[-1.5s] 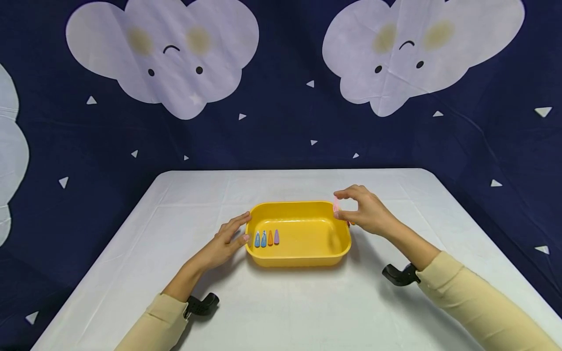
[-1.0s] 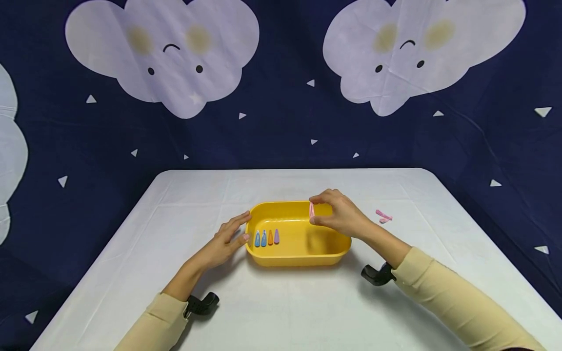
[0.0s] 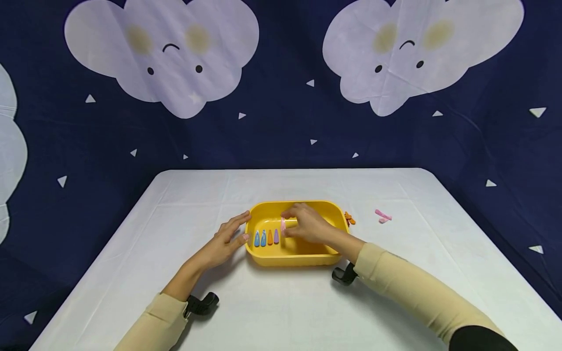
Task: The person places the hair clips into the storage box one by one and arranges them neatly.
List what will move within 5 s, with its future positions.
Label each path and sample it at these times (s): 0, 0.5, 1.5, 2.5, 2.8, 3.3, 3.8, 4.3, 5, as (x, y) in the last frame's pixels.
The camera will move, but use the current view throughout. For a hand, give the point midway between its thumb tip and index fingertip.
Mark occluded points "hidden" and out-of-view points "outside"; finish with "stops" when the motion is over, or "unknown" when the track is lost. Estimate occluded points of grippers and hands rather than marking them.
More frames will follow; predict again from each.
right hand: (283, 225) (280, 232) (280, 238) (302, 211) (321, 199) (345, 198) (352, 204) (352, 212) (352, 218)

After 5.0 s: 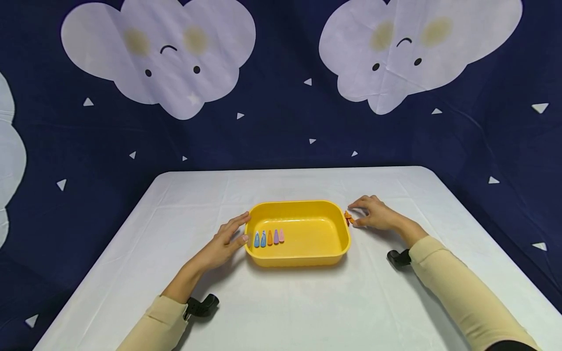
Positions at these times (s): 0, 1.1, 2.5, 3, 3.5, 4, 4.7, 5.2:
orange hair clip: (352, 220) (351, 214) (336, 197) (311, 202) (294, 211) (286, 218) (285, 229) (285, 233)
right hand: (352, 216) (352, 216) (336, 199) (311, 203) (294, 212) (286, 220) (286, 230) (287, 237)

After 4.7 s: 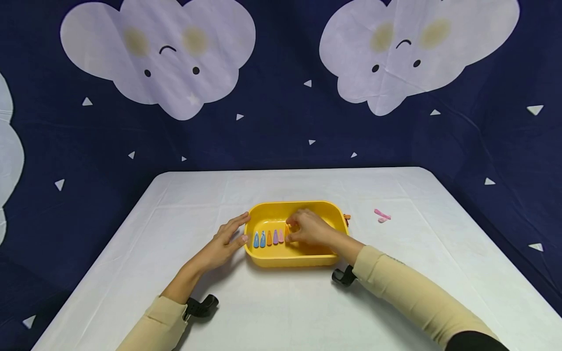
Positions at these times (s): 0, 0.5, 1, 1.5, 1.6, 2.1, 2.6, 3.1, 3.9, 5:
right hand: (287, 232) (289, 239) (287, 239) (287, 231) (287, 227) (307, 206) (329, 195) (344, 196) (349, 203) (349, 211)

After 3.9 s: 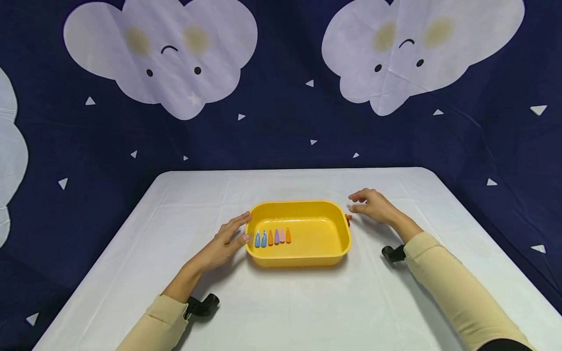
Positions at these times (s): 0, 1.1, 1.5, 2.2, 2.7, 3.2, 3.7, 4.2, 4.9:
orange hair clip: (349, 216) (349, 216) (349, 216) (347, 215) (346, 214) (347, 214) (347, 214) (348, 207) (345, 195)
right hand: (351, 203) (350, 211) (346, 213) (343, 214) (345, 216) (345, 213) (344, 214) (347, 205) (344, 196)

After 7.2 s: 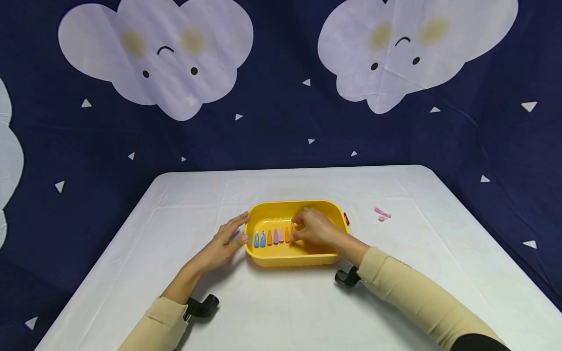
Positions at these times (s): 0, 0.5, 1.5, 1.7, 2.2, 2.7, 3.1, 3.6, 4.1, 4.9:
right hand: (292, 231) (293, 236) (292, 235) (292, 230) (297, 213) (317, 202) (332, 200) (344, 202) (346, 211) (346, 218)

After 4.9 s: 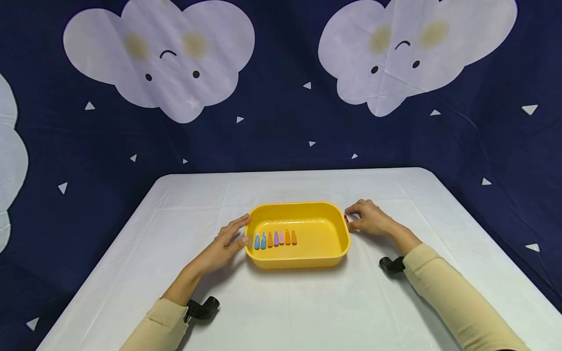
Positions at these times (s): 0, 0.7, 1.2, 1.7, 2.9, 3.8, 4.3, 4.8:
red hair clip: (347, 220) (347, 220) (348, 221) (347, 215) (339, 201) (312, 213) (301, 218) (296, 224)
right hand: (346, 220) (347, 221) (347, 220) (347, 217) (338, 202) (311, 214) (301, 220) (296, 225)

